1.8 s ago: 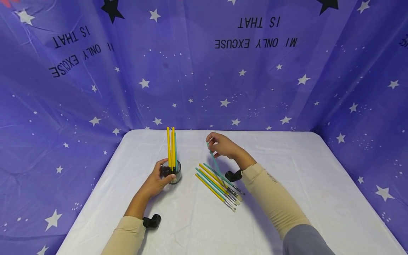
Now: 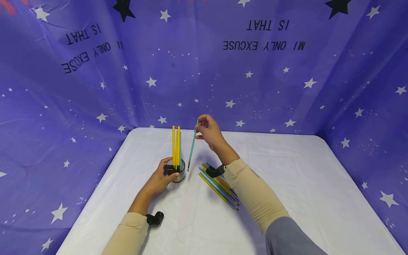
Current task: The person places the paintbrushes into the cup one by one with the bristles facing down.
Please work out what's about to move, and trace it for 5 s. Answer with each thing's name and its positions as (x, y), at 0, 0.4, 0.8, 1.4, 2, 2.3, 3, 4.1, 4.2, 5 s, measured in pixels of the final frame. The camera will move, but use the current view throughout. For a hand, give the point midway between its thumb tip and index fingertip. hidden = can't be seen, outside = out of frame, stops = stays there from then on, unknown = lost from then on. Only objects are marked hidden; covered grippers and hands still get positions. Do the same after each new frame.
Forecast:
teal paintbrush: (193, 147) (186, 144) (183, 151) stops
right hand: (196, 123) (190, 120) (182, 130) (181, 135) (200, 146) (211, 152) (211, 166) (211, 167) (212, 167) (211, 155)

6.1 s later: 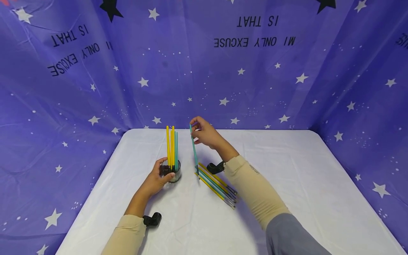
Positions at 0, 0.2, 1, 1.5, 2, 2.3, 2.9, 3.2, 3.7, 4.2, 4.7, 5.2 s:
teal paintbrush: (195, 154) (189, 147) (179, 144) (178, 152) stops
wide yellow paintbrush: (219, 181) (219, 181) (219, 181) (219, 181) (219, 181) (219, 181) (219, 181) (219, 181) (218, 180) (218, 180) (217, 173) (215, 167)
right hand: (190, 129) (188, 125) (180, 124) (178, 134) (179, 136) (182, 144) (197, 160) (201, 166) (201, 167) (203, 167) (202, 158) (200, 147)

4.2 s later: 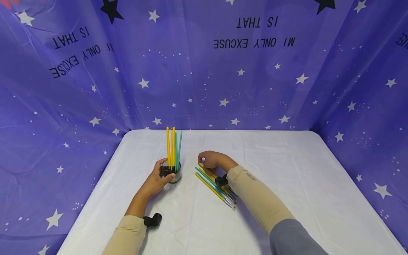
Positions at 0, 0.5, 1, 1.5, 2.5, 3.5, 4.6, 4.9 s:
wide yellow paintbrush: (219, 181) (218, 174) (215, 168) (207, 163) (193, 144) (181, 144) (180, 154) (180, 154)
right hand: (203, 168) (203, 158) (200, 148) (197, 138) (195, 119) (186, 120) (183, 136) (188, 149)

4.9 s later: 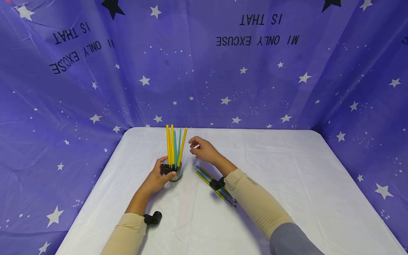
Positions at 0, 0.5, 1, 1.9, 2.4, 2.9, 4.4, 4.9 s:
slim yellow paintbrush: (220, 184) (220, 184) (220, 184) (219, 183) (216, 174) (211, 167) (185, 145) (181, 153)
right hand: (189, 148) (198, 164) (201, 170) (203, 170) (201, 156) (200, 145) (190, 125) (183, 135)

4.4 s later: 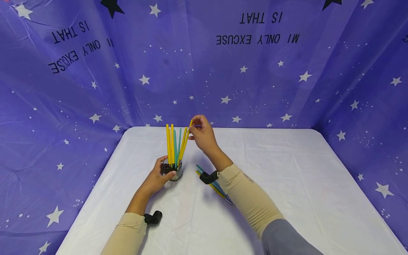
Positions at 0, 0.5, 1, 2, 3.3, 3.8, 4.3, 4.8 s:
slim yellow paintbrush: (185, 145) (181, 152) stops
teal paintbrush: (216, 183) (216, 183) (216, 183) (216, 183) (215, 178) (211, 172) (201, 161) (195, 151)
right hand: (190, 124) (183, 135) (186, 143) (197, 166) (197, 161) (196, 151) (196, 137) (199, 127)

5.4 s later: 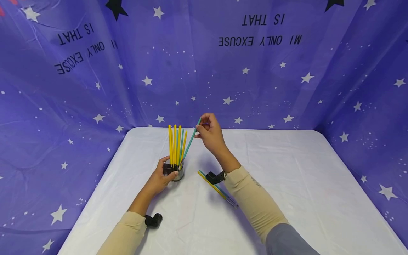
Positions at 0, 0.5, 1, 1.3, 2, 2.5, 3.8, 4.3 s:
teal paintbrush: (190, 143) (186, 150) (185, 153) stops
right hand: (198, 123) (189, 132) (186, 135) (186, 143) (203, 156) (203, 168) (203, 175) (204, 174)

